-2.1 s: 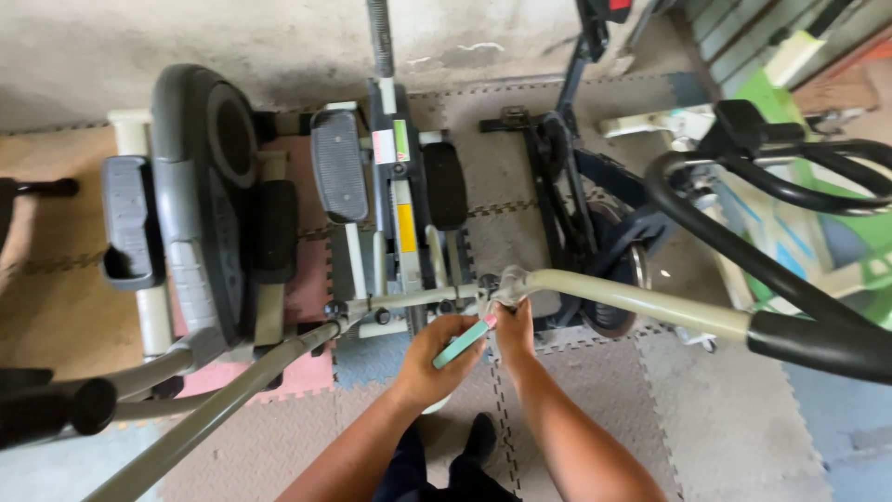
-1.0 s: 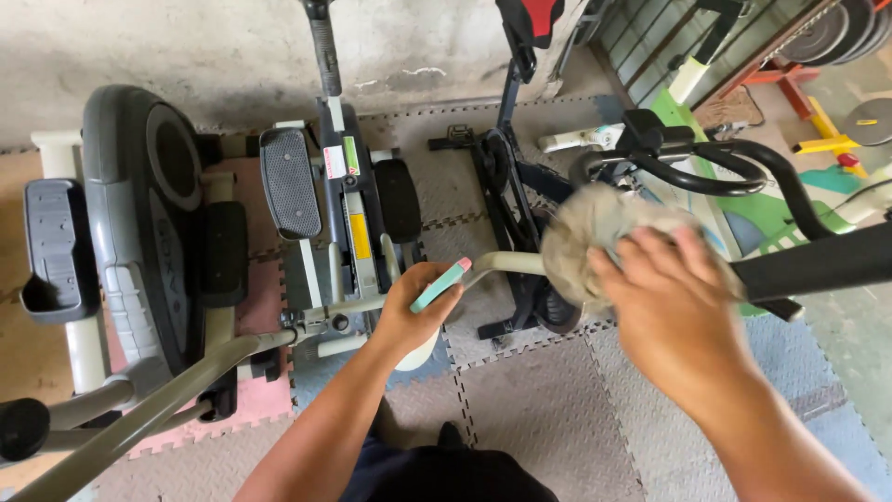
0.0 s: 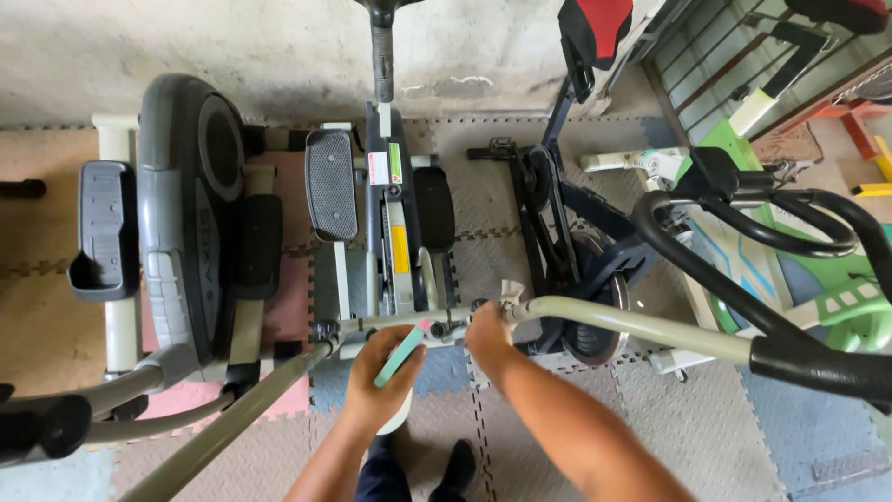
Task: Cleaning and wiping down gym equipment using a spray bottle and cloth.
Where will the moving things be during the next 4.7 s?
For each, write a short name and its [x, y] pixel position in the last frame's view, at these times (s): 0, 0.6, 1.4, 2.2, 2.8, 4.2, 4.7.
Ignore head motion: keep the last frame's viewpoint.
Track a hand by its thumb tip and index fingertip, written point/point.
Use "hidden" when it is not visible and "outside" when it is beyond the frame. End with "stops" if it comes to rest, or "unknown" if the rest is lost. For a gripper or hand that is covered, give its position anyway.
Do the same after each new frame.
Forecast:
white spray bottle with teal and pink trigger head: [394, 383] [477, 346] [582, 361] [592, 359] [600, 366] [624, 413] [623, 418]
beige cleaning cloth: [510, 301] [599, 286] [753, 293] [816, 291] [801, 299] [828, 343] [758, 330]
left hand: [420, 351]/[417, 343] [513, 324]/[511, 305] [634, 355]/[652, 338] [637, 350]/[643, 344] [643, 354]/[655, 347] [683, 397]/[715, 370] [686, 400]/[700, 380]
right hand: [481, 338]/[483, 329] [637, 313]/[622, 290] [744, 366]/[731, 308] [783, 357]/[774, 321] [753, 348]/[741, 325] [837, 354]/[883, 330] [758, 361]/[780, 327]

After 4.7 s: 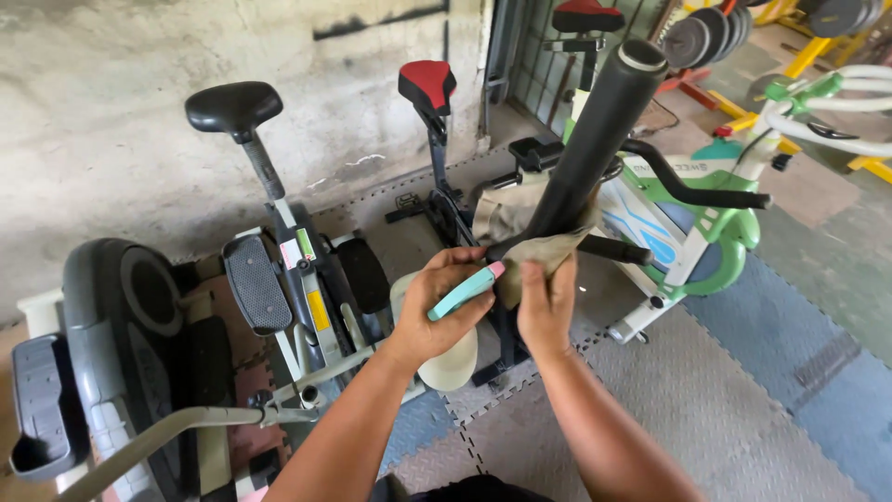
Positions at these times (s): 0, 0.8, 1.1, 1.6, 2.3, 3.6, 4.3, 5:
white spray bottle with teal and pink trigger head: [453, 335] [467, 336] [484, 324] [467, 325] [452, 320] [433, 299] [481, 270] [509, 312]
beige cleaning cloth: [537, 240] [508, 258] [567, 222] [587, 144] [557, 195] [534, 170] [584, 104] [599, 100]
left hand: [489, 302]/[493, 284] [499, 297]/[500, 275] [531, 291]/[538, 271] [508, 302]/[518, 290] [498, 306]/[509, 291] [478, 287]/[490, 269] [519, 250]/[532, 227] [531, 290]/[533, 282]
right hand: [539, 259]/[556, 233] [529, 280]/[521, 263] [563, 249]/[577, 218] [572, 205]/[572, 168] [525, 236]/[528, 201] [514, 207]/[519, 181] [580, 143]/[612, 96] [639, 81]/[580, 53]

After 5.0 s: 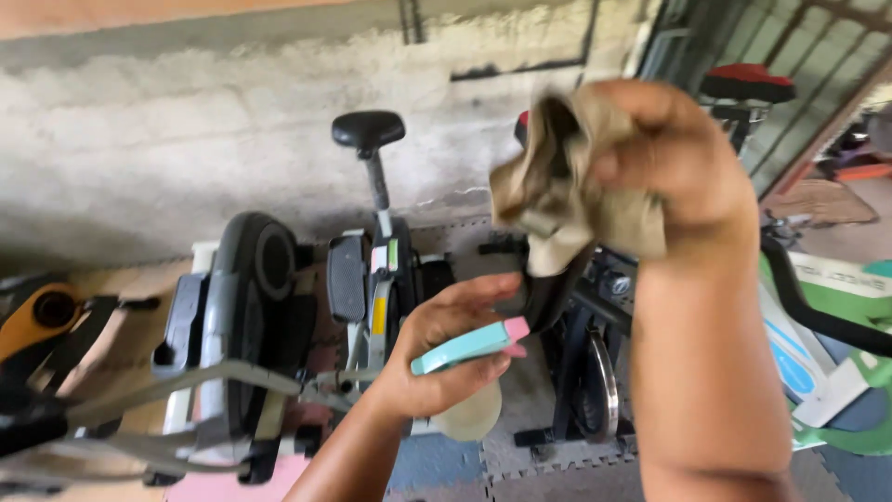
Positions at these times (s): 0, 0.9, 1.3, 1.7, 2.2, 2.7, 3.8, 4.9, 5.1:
white spray bottle with teal and pink trigger head: [467, 379] [429, 449] [408, 491] [432, 445] [479, 374] [524, 404] [563, 361] [519, 351] [502, 346]
beige cleaning cloth: [571, 181] [531, 198] [480, 297] [506, 290] [505, 304] [461, 299] [526, 195] [572, 267] [558, 267]
left hand: [499, 363]/[504, 355] [459, 420]/[468, 405] [442, 457]/[451, 440] [464, 410]/[473, 391] [491, 343]/[491, 322] [535, 363]/[530, 347] [571, 327]/[570, 309] [528, 324]/[526, 286] [519, 326]/[523, 299]
right hand: [611, 170]/[563, 129] [624, 171]/[568, 145] [525, 292]/[509, 289] [545, 238]/[514, 259] [498, 231]/[473, 254] [444, 283]/[440, 308] [596, 121]/[539, 146] [578, 281]/[583, 247] [549, 307]/[567, 279]

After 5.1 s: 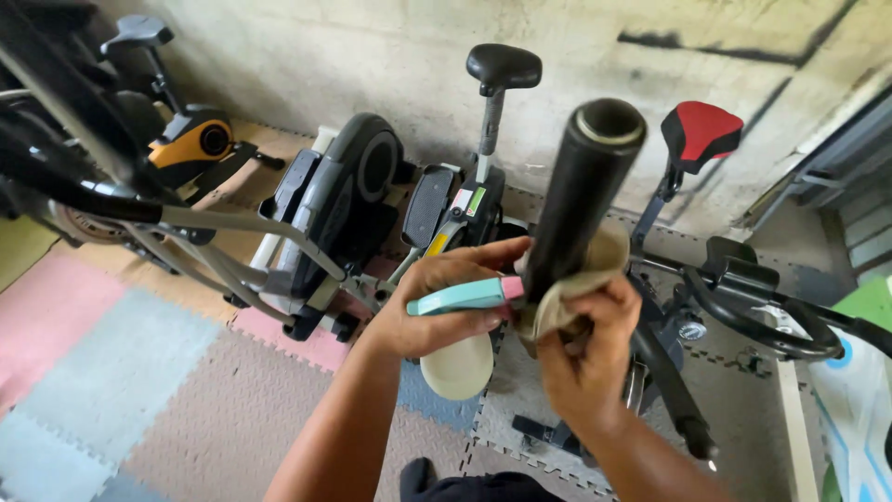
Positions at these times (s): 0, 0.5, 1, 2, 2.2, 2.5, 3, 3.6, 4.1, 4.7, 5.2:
white spray bottle with teal and pink trigger head: [459, 335] [393, 311] [379, 324] [380, 322] [382, 312] [383, 314] [362, 324] [370, 340] [456, 395] [551, 426] [570, 412]
beige cleaning cloth: [578, 286] [507, 286] [463, 307] [482, 354] [466, 405] [496, 272] [467, 290] [473, 405] [716, 477] [656, 388] [628, 373]
left hand: [488, 324]/[508, 299] [432, 303]/[444, 290] [411, 319]/[426, 307] [408, 324]/[419, 312] [414, 308]/[424, 293] [414, 303]/[422, 288] [392, 311]/[405, 290] [402, 338]/[416, 319] [490, 413]/[510, 399] [593, 430]/[611, 414] [604, 400]/[616, 379]
right hand: [549, 323]/[578, 302] [488, 304]/[492, 288] [440, 318]/[462, 304] [519, 359]/[529, 310] [456, 401]/[470, 364] [476, 327]/[467, 277] [433, 304]/[439, 290] [485, 415]/[485, 396] outside/[757, 497] [684, 405]/[662, 386] [645, 383]/[636, 357]

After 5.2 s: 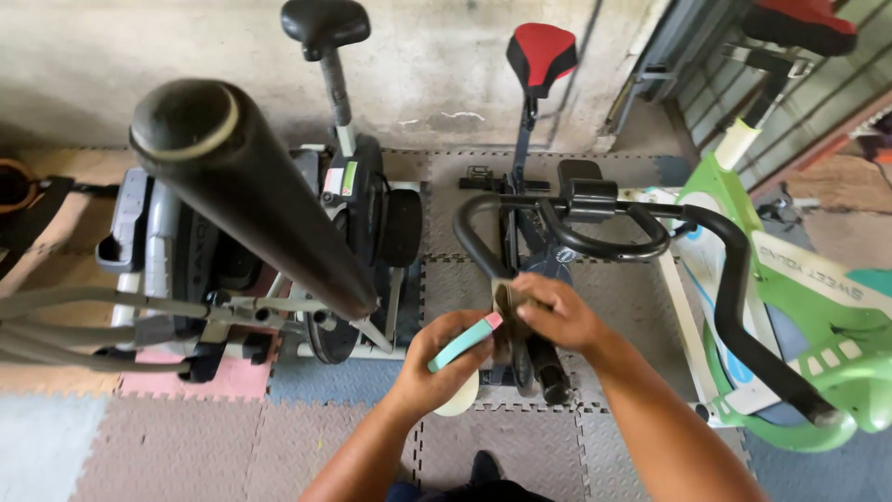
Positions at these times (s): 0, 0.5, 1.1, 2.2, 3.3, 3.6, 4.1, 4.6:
white spray bottle with teal and pink trigger head: [459, 370] [453, 366] [448, 370] [448, 371] [459, 388] [471, 391] [471, 373] [443, 373]
beige cleaning cloth: [509, 310] [501, 357] [517, 341] [565, 345] [555, 359] [533, 312] [610, 399] [460, 288]
left hand: [486, 347]/[492, 323] [478, 341]/[482, 313] [476, 344]/[479, 318] [489, 365]/[508, 343] [495, 380]/[508, 368] [512, 381]/[519, 364] [498, 348]/[500, 325] [465, 342]/[461, 323]
right hand: [525, 313]/[512, 292] [528, 355]/[520, 339] [546, 353]/[532, 331] [604, 340]/[577, 326] [582, 344]/[550, 322] [554, 293]/[516, 291] [615, 364]/[562, 369] [473, 288]/[456, 256]

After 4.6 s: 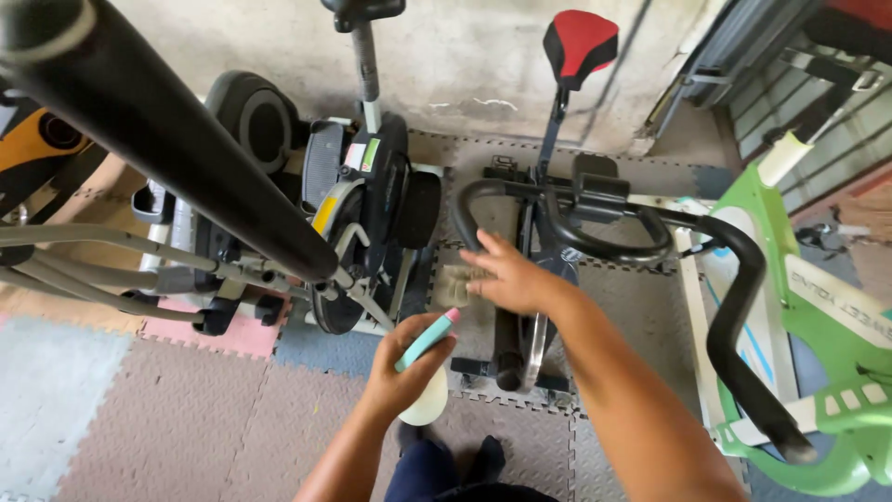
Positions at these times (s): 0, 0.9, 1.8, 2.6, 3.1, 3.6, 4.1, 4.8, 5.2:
white spray bottle with teal and pink trigger head: [424, 372] [400, 304] [420, 310] [425, 307] [420, 304] [420, 293] [426, 275] [433, 262] [436, 238]
beige cleaning cloth: [457, 287] [483, 304] [466, 277] [480, 268] [456, 241] [518, 249] [481, 280] [472, 169] hidden
left hand: [450, 344]/[450, 324] [424, 281]/[425, 268] [440, 278]/[434, 264] [446, 278]/[440, 260] [442, 277]/[437, 261] [441, 266]/[437, 253] [448, 251]/[447, 236] [449, 233]/[446, 220] [460, 201]/[448, 182]
right hand: [470, 289]/[458, 255] [494, 314]/[510, 319] [473, 272]/[486, 282] [493, 286]/[488, 280] [480, 201]/[472, 221] [520, 269]/[508, 274] [488, 305]/[474, 292] [484, 171]/[479, 149] [470, 205]/[454, 181]

